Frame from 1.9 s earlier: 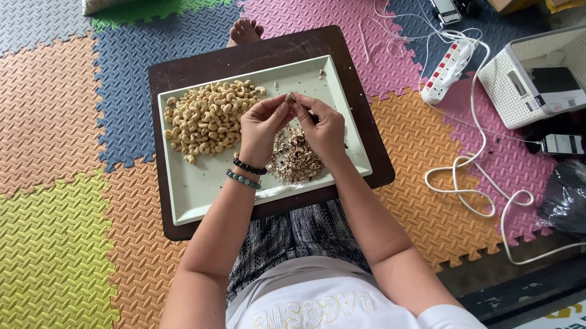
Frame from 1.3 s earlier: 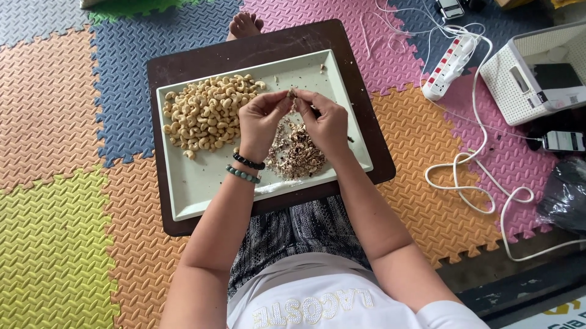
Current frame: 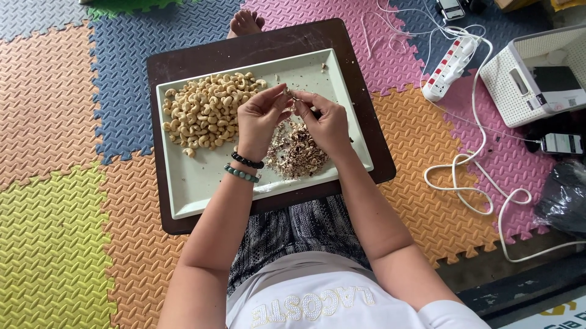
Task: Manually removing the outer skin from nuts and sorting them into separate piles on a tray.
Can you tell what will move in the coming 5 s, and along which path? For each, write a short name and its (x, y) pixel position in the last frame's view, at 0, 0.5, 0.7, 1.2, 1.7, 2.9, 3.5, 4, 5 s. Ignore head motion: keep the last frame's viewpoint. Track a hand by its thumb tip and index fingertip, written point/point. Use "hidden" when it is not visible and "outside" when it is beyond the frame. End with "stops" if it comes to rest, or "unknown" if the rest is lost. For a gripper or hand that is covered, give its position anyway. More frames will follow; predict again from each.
small black-handled knife: (315, 111) (312, 113) (312, 113) (320, 109) hidden (331, 110) (321, 119) (320, 121) (321, 115)
cashew nut with brown skin: (287, 93) (286, 96) (287, 97) (288, 96) (305, 109) (305, 111) (297, 98) (294, 102) (298, 104)
left hand: (284, 97)/(282, 85) (285, 100)/(285, 90) (286, 102)/(286, 90) (286, 101)/(285, 88) (300, 116)/(303, 107) (301, 110)/(302, 104) (292, 104)/(290, 93) (295, 112)/(289, 99) (292, 108)/(294, 102)
right hand: (297, 102)/(293, 96) (292, 105)/(291, 100) (294, 103)/(292, 99) (301, 100)/(298, 93) (337, 84)/(343, 62) (311, 108)/(318, 82) (302, 112)/(300, 94) (303, 116)/(297, 97) (301, 107)/(297, 93)

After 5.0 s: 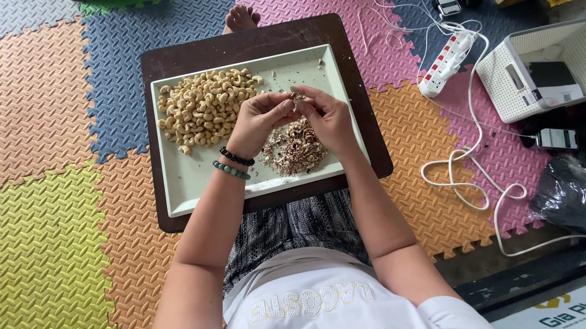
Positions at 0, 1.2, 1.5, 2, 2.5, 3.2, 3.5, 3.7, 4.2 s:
small black-handled knife: (318, 110) (312, 113) (322, 109) (357, 136) (352, 110) (331, 104) (337, 105) (336, 107) (352, 102)
pale cashew nut: hidden hidden hidden hidden hidden (310, 107) (305, 102) (298, 97) hidden
left hand: (289, 102)/(291, 96) (289, 98)/(289, 93) (290, 98)/(292, 94) (292, 102)/(291, 98) (235, 80)/(234, 71) (306, 110)/(308, 100) (302, 105)/(303, 100) (294, 101)/(294, 97) (248, 94)/(253, 79)
right hand: (298, 102)/(293, 87) (296, 103)/(292, 93) (302, 98)/(298, 90) (302, 104)/(297, 96) (342, 115)/(334, 93) (312, 107)/(317, 81) (318, 96)/(319, 78) (319, 99)/(311, 86) (347, 104)/(335, 84)

